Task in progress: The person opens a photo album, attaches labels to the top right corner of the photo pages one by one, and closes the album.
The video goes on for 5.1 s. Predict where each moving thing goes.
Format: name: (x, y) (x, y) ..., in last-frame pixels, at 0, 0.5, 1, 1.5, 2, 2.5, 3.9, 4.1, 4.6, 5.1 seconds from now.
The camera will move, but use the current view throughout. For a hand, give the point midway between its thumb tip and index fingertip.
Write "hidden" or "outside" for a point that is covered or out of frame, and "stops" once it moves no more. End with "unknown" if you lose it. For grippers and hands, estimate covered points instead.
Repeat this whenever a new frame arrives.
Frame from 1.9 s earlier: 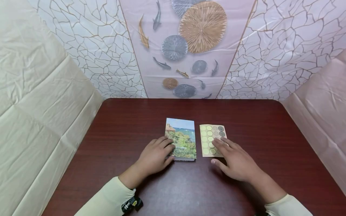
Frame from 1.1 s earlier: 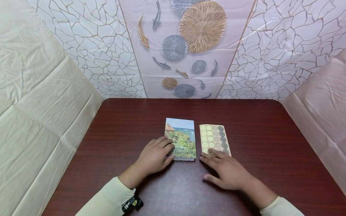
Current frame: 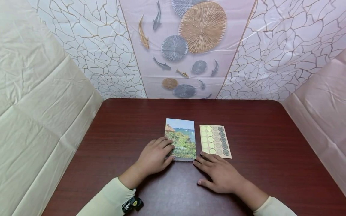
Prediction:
photo album with painted landscape cover: (181, 139) (180, 138) (177, 137) (176, 138) (174, 139) (169, 138) (161, 138) (160, 139) stops
left hand: (177, 151) (177, 150) (172, 150) (166, 145) (160, 143) (147, 140) (130, 145) (143, 141) (169, 147) (171, 150)

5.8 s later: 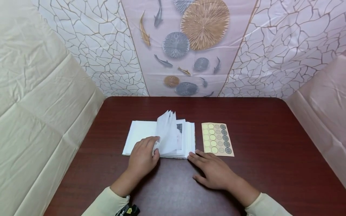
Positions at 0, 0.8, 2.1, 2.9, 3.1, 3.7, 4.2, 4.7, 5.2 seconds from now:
left hand: (161, 143) (138, 142) (173, 157) (176, 158) (175, 158) (175, 157) (176, 154) (188, 155) (198, 157)
right hand: (194, 165) (194, 165) (192, 161) (195, 165) (195, 165) (196, 164) (210, 154) (217, 149) (218, 148)

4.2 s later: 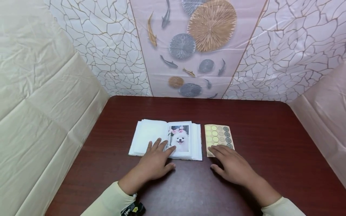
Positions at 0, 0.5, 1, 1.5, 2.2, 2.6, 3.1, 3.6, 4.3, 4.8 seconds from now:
left hand: (179, 155) (192, 156) (201, 158) (208, 159) (214, 153) (216, 154) (215, 148) (213, 142) (223, 147) (223, 146)
right hand: (213, 156) (221, 151) (221, 149) (221, 150) (221, 151) (222, 151) (222, 149) (223, 149) (225, 149) (228, 149)

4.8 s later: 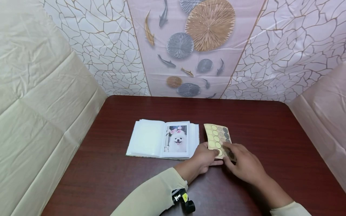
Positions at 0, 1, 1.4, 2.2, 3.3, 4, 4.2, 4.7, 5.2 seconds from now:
left hand: (221, 146) (223, 146) (224, 147) (225, 148) (221, 147) (221, 150) (222, 151) (220, 150) (213, 152)
right hand: (227, 150) (228, 154) (228, 155) (229, 155) (233, 153) (236, 151) (233, 152) stops

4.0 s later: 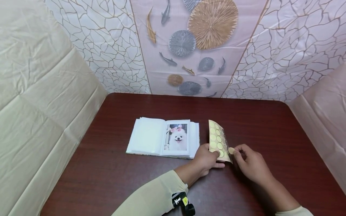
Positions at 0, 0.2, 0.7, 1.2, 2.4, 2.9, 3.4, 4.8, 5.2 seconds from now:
round tan sticker: (231, 151) (228, 152) (226, 153) (226, 154) (224, 152) (222, 148) (212, 140) (196, 123) (194, 123)
left hand: (222, 148) (222, 149) (220, 149) (214, 151) (190, 150) (190, 155) (190, 155) unknown
right hand: (236, 150) (233, 151) (231, 153) (231, 152) (229, 151) (227, 148) (218, 139) (202, 123) (199, 122)

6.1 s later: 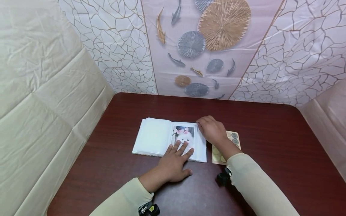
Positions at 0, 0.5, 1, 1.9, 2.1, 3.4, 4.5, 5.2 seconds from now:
round tan sticker: (196, 124) (193, 124) (192, 125) (193, 125) (192, 125) (193, 125) (193, 125) (185, 114)
right hand: (201, 122) (198, 122) (197, 123) (196, 127) (194, 128) (208, 134) (204, 150) (200, 157)

